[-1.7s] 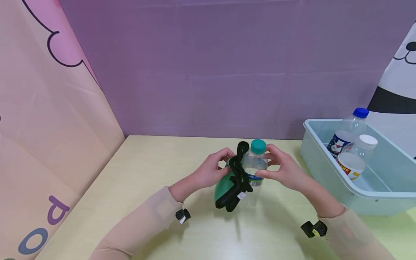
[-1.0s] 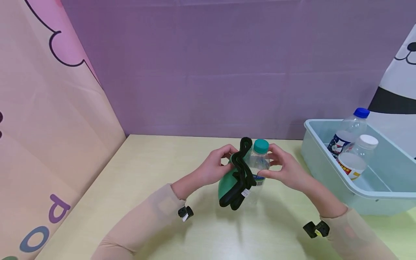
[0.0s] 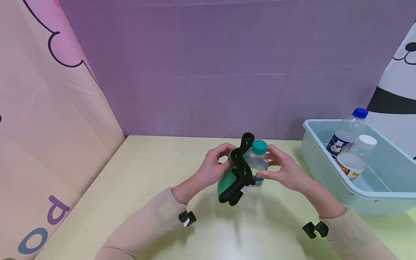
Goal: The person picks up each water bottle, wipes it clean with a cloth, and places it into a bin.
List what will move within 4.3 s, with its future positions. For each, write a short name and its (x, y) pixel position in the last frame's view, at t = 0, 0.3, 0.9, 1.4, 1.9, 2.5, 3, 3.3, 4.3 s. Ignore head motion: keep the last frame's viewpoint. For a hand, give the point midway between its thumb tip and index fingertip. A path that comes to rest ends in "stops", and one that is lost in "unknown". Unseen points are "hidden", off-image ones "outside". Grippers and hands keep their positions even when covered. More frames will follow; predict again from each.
green cloth with black trim: (235, 171) (232, 171) (219, 172) (216, 171) (214, 172) (214, 168) (225, 166) (233, 172) (230, 181)
left hand: (231, 156) (227, 156) (214, 158) (210, 158) (207, 158) (208, 155) (221, 150) (229, 156) (227, 164)

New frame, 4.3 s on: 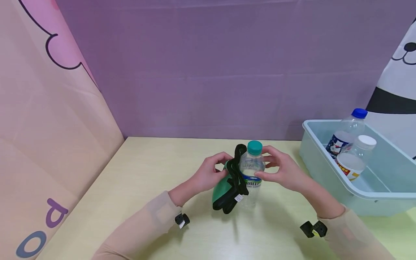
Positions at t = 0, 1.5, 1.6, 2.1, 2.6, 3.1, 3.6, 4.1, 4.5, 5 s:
green cloth with black trim: (229, 183) (230, 187) (231, 182) (233, 173) (227, 194) (230, 189) (233, 174) (230, 192) (229, 194) (232, 172)
left hand: (226, 165) (226, 168) (226, 164) (229, 156) (225, 173) (226, 170) (230, 157) (226, 173) (226, 174) (230, 155)

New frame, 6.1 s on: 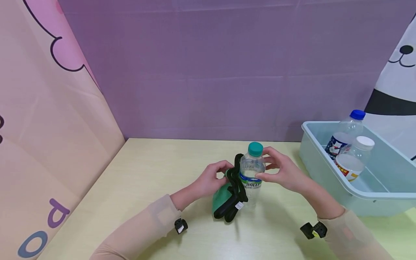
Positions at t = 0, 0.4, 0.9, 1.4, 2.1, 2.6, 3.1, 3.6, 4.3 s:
green cloth with black trim: (230, 191) (232, 176) (218, 176) (214, 173) (216, 176) (216, 176) (220, 172) (235, 176) (232, 196)
left hand: (227, 173) (228, 160) (213, 160) (207, 158) (210, 160) (210, 161) (215, 156) (230, 158) (227, 178)

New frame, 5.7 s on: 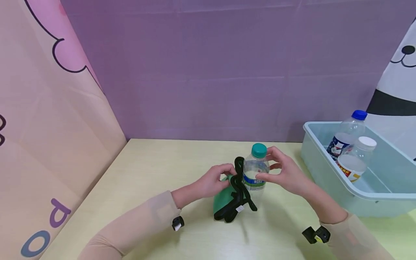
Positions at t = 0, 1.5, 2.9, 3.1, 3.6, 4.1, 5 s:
green cloth with black trim: (233, 194) (232, 192) (234, 193) (231, 197) (236, 178) (234, 174) (216, 179)
left hand: (227, 177) (230, 175) (230, 176) (228, 181) (231, 165) (228, 160) (209, 165)

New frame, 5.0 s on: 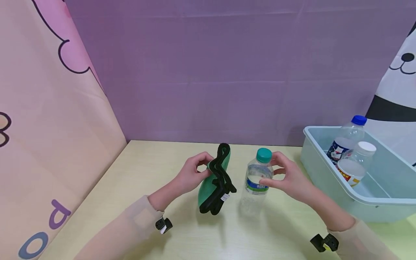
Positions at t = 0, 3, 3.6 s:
clear water bottle with teal cap: (257, 182) (385, 164) hidden
right hand: (254, 169) (382, 151) unknown

